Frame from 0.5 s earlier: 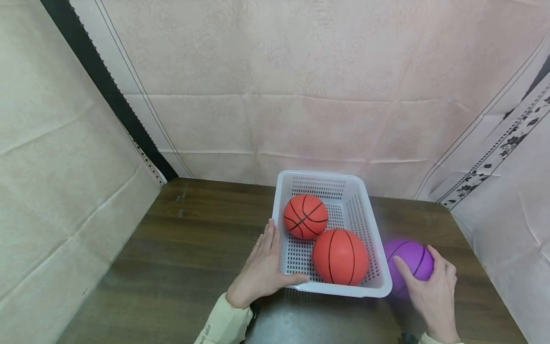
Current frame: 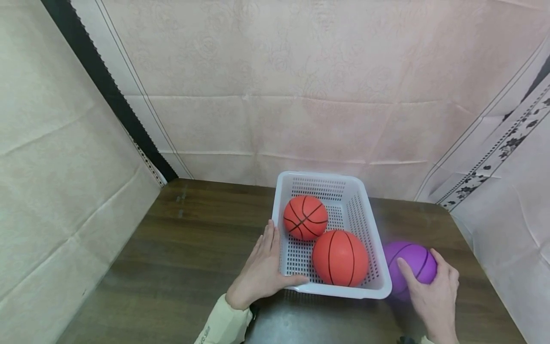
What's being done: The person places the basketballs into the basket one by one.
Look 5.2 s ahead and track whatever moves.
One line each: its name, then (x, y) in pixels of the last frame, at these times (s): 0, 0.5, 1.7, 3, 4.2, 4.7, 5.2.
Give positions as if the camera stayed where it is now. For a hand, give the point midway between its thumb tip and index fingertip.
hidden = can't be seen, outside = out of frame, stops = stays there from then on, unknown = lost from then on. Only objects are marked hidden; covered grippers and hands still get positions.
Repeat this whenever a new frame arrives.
purple basketball: (410, 267) (413, 267) (424, 257) (427, 244) (409, 226) (401, 217) (393, 213)
right hand: (417, 256) (423, 257) (439, 249) (440, 234) (419, 215) (409, 206) (399, 201)

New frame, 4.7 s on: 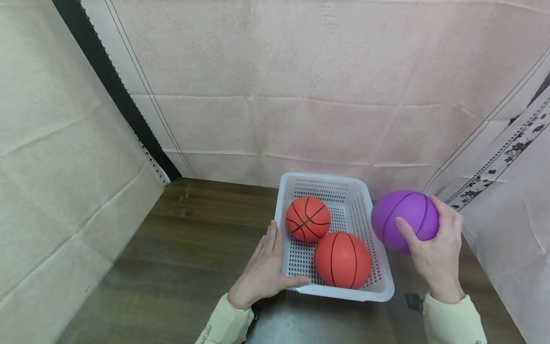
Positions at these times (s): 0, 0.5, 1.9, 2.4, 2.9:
purple basketball: (405, 220) (396, 215) (368, 208) (346, 194) (346, 194)
right hand: (413, 209) (402, 204) (367, 196) (368, 198) unknown

